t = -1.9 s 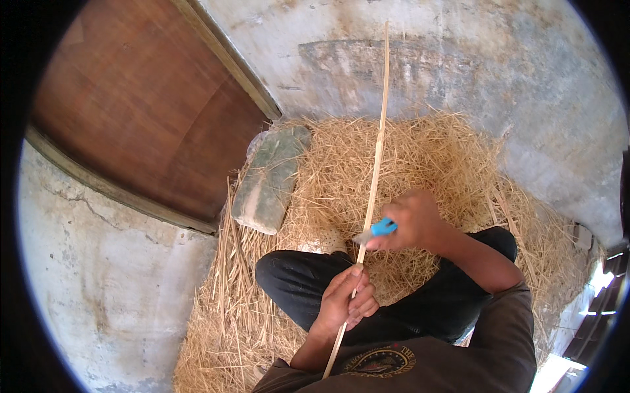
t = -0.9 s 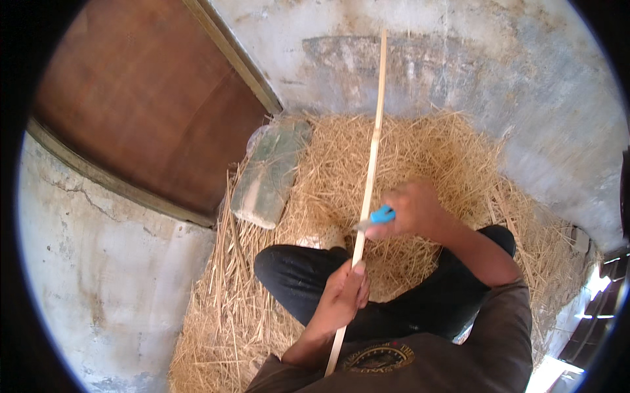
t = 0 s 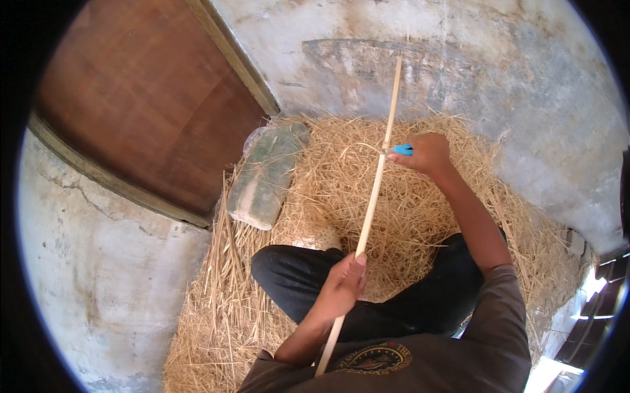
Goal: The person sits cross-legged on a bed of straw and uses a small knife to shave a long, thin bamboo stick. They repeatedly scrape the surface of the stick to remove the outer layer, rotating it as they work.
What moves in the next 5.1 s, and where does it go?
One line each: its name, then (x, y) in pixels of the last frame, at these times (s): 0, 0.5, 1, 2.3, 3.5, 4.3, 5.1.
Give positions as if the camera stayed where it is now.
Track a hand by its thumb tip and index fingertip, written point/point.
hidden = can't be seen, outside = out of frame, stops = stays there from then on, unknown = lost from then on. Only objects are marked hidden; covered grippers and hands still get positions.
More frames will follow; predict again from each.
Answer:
long thin bamboo strip: (371, 209) (339, 161) (286, 186) (357, 194) (408, 219) (364, 211) (382, 214)
small blue utility knife: (403, 149) (381, 174) (382, 188) (376, 191) (449, 123) (375, 228) (407, 169)
left hand: (364, 258)/(366, 275) (344, 232)/(350, 243) (287, 215)/(253, 183) (358, 236)/(362, 254) (366, 317)/(368, 330) (356, 278)/(357, 253) (361, 294)/(358, 268)
right hand: (391, 158)/(418, 155) (360, 173)/(367, 186) (380, 198)/(393, 189) (366, 203)/(395, 181) (439, 120)/(456, 125) (366, 238)/(393, 219) (387, 188)/(413, 185)

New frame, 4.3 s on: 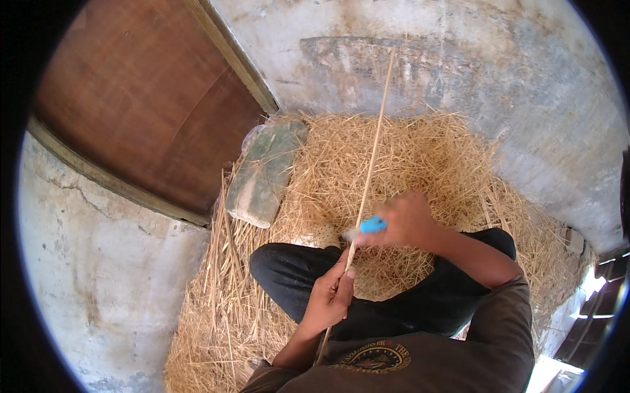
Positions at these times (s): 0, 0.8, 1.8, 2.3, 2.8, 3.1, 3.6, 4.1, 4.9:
long thin bamboo strip: (361, 209) (379, 212) (387, 244) (373, 219) (366, 218) (366, 217) (367, 216) (406, 243) (363, 212)
small blue utility knife: (372, 226) (405, 167) (398, 187) (394, 199) (376, 235) (373, 239) (401, 172) (471, 112) (374, 232)
left hand: (354, 276)/(354, 251) (358, 292)/(355, 266) (352, 328)/(356, 307) (359, 277)/(366, 254) (357, 282)/(355, 256) (353, 285)/(351, 259) (354, 285)/(352, 260) (361, 333)/(365, 327) (351, 277)/(355, 253)
right hand: (363, 236)/(391, 217) (385, 186)/(411, 183) (478, 114)/(486, 137) (375, 221)/(405, 211) (370, 233)/(399, 219) (367, 240)/(396, 225) (382, 187)/(409, 185) (459, 104)/(473, 124) (363, 241)/(395, 222)

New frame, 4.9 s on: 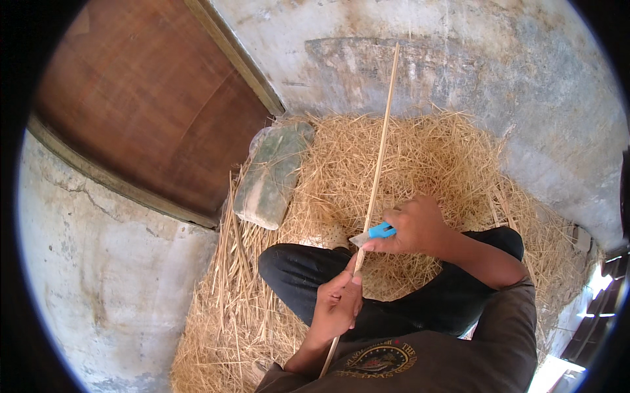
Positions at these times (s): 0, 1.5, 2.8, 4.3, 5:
long thin bamboo strip: (370, 211) (390, 230) (411, 236) (413, 242) (370, 227)
small blue utility knife: (381, 231) hidden (461, 110) (462, 117) (399, 189)
left hand: (358, 277)/(362, 253) (362, 307)/(371, 285) (371, 323)/(378, 298) (374, 322)/(384, 297) (357, 284)/(366, 271)
right hand: (370, 241)/(402, 221) (466, 120)/(481, 144) (443, 105)/(461, 126) (448, 106)/(459, 130) (378, 213)/(412, 210)

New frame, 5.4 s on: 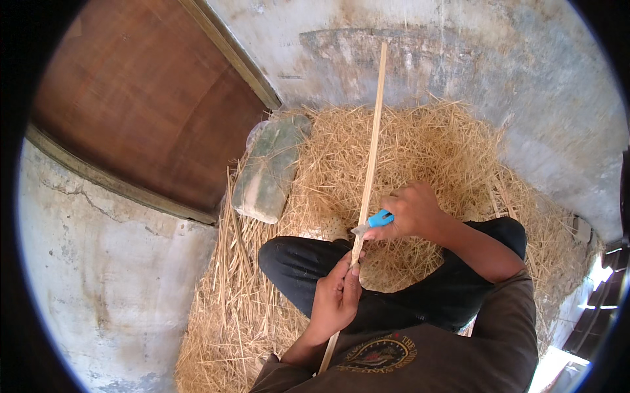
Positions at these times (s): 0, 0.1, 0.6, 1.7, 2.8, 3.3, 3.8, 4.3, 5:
long thin bamboo strip: (364, 209) (368, 215) (366, 212) (374, 204) (380, 206) (408, 219) (371, 206) (375, 204) (379, 211)
small blue utility knife: (380, 219) (394, 177) (391, 188) (396, 200) (398, 194) (450, 101) (430, 161) (394, 200) (398, 194)
left hand: (357, 270)/(362, 253) (360, 275)/(367, 259) (355, 286)/(361, 269) (354, 257)/(373, 250) (364, 277)/(374, 264) (378, 311)/(388, 296) (352, 264)/(369, 262) (352, 257)/(369, 262) (359, 265)/(373, 271)
right hand: (369, 230)/(399, 209) (376, 200)/(407, 189) (377, 203)/(406, 189) (381, 220)/(409, 208) (385, 204)/(408, 186) (442, 93)/(458, 108) (417, 160)/(437, 172) (378, 214)/(406, 200) (385, 201)/(412, 188)

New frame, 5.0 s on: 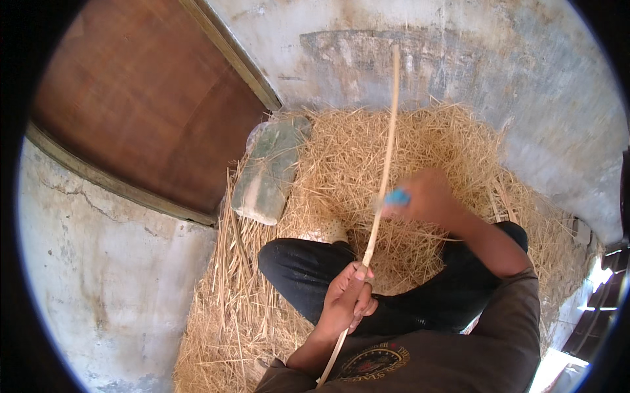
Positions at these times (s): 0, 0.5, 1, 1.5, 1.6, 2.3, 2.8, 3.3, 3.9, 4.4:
long thin bamboo strip: (378, 216) (422, 223) (398, 219) (357, 205) (357, 204) (375, 203) (390, 215) (374, 206) (405, 216) (394, 199)
small blue utility knife: (397, 198) (469, 89) (442, 140) (389, 220) (384, 230) (386, 226) (422, 152) (407, 174) (446, 113) (432, 50)
left hand: (357, 270)/(372, 277) (382, 296)/(393, 303) (375, 282)/(384, 283) (346, 266)/(357, 263) (345, 265)/(356, 262) (360, 271)/(369, 268) (367, 283)/(377, 281) (357, 280)/(367, 277) (373, 299)/(379, 296) (365, 306)/(371, 301)
right hand: (384, 206)/(411, 193) (451, 89)/(467, 101) (467, 118)/(484, 134) (376, 237)/(403, 220) (374, 243)/(401, 224) (374, 228)/(406, 206) (394, 188)/(421, 181) (391, 191)/(422, 175) (420, 120)/(446, 132) (415, 57)/(439, 61)

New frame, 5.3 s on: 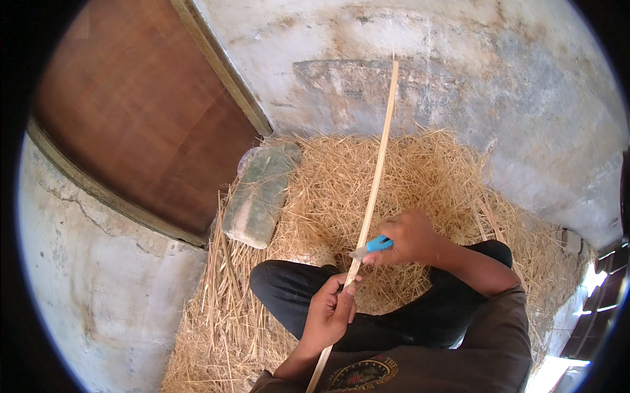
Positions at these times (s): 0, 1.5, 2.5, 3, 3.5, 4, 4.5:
long thin bamboo strip: (366, 225) (362, 245) (392, 246) (365, 240) (361, 237) (366, 241) (398, 244)
small blue utility knife: (378, 245) (389, 198) (391, 198) (391, 198) (375, 237) (389, 209) (438, 124)
left hand: (354, 288)/(360, 280) (350, 301)/(348, 295) (361, 326)/(368, 315) (353, 299)/(354, 278) (353, 307)/(353, 289) (355, 316)/(354, 298) (364, 331)/(364, 313)
right hand: (372, 248)/(394, 233) (373, 216)/(399, 208) (452, 99)/(462, 127) (371, 223)/(399, 216) (366, 239)/(389, 226) (377, 218)/(399, 207) (418, 122)/(439, 139)

